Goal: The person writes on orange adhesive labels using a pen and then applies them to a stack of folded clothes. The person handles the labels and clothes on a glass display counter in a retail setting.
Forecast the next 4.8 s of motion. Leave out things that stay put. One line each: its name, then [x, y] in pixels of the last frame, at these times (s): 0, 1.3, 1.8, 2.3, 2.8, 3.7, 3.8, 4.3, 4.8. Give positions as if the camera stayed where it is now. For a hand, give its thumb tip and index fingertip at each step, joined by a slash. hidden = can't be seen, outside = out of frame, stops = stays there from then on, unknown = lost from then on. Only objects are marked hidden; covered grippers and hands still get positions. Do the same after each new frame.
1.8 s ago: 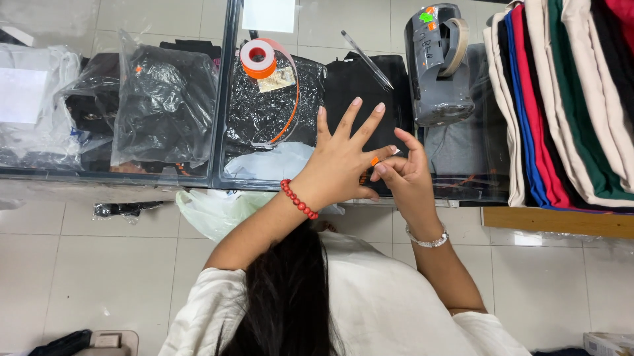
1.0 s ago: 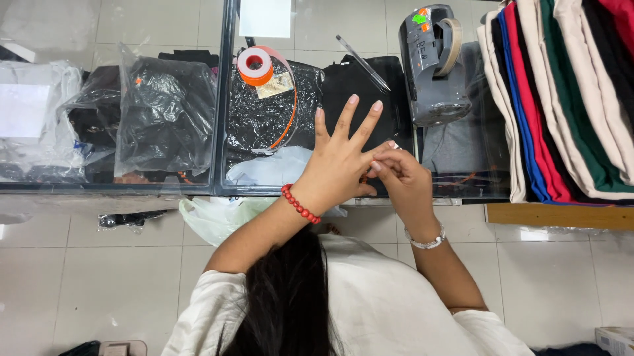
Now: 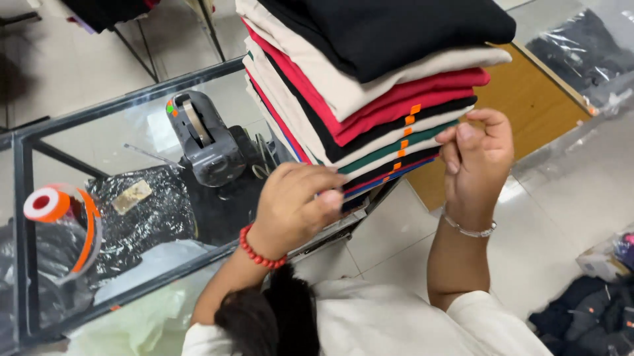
orange adhesive label: hidden hidden hidden [475, 138] hidden hidden hidden [456, 74] [455, 71]
orange adhesive label: hidden hidden hidden [429, 141] [405, 128] hidden hidden hidden hidden
left hand: [344, 206]/[347, 196] [437, 110]/[464, 73] [419, 106]/[441, 75] [427, 172]/[460, 141] [409, 139]/[425, 98] [453, 77]/[463, 45] [453, 78]/[464, 46] [443, 74]/[463, 52] [448, 78]/[464, 57]
right hand: [465, 124]/[475, 114] [456, 118]/[457, 109] [444, 95]/[426, 94] [490, 123]/[468, 119] [524, 111]/[508, 118] [443, 63]/[449, 59] [445, 63]/[444, 61] [443, 77]/[473, 68] [443, 68]/[462, 68]

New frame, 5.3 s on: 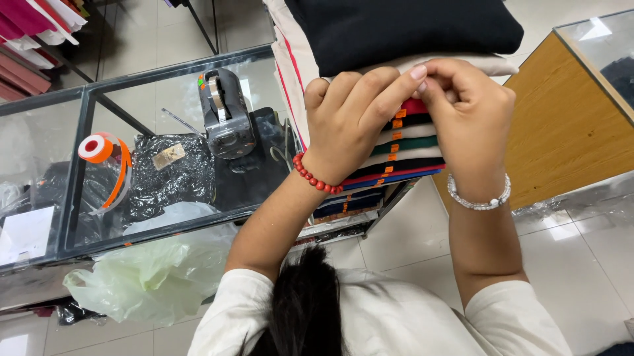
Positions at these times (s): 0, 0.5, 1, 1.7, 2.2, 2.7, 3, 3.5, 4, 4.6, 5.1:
orange adhesive label: hidden hidden [397, 115] [409, 77] [418, 48] [426, 45] [426, 41] [411, 40] [406, 39] [415, 38] [415, 38]
left hand: [402, 90]/[416, 71] [384, 78]/[404, 67] [380, 136]/[424, 116] [390, 153]/[424, 107] [399, 59]/[403, 29] [393, 50]/[389, 37] [409, 47]/[403, 36] [394, 48]/[396, 37] [390, 46]/[387, 40] [249, 72]/[246, 53] [219, 142]/[208, 126]
right hand: [424, 75]/[419, 74] [427, 71]/[420, 63] [444, 99]/[446, 84] [490, 144]/[489, 135] [425, 53]/[425, 39] [436, 48]/[434, 35] [435, 41]/[432, 30] [422, 38]/[420, 31] [410, 30]/[410, 26] [405, 156]/[420, 121] [219, 119]/[228, 120]

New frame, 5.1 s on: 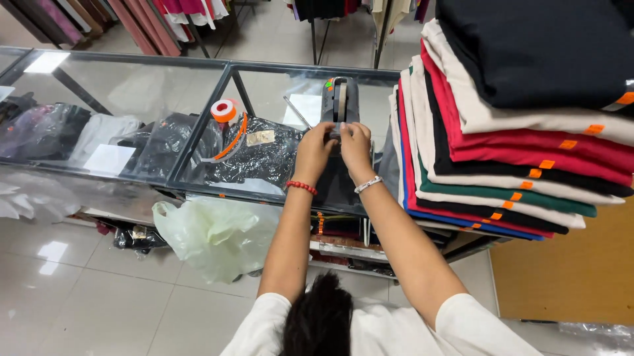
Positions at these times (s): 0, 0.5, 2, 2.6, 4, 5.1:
piece of clear tape: [338, 126] [342, 130] [575, 185] [556, 178] [550, 184] [550, 184]
left hand: [336, 141]/[334, 125] [341, 149]/[337, 124] [532, 175]/[552, 170] [516, 175]/[542, 167] [519, 173]/[559, 157] [403, 153]/[409, 141]
right hand: [343, 122]/[346, 125] [349, 126]/[344, 125] [563, 202]/[573, 180] [544, 174]/[579, 179] [557, 210]/[561, 209] outside

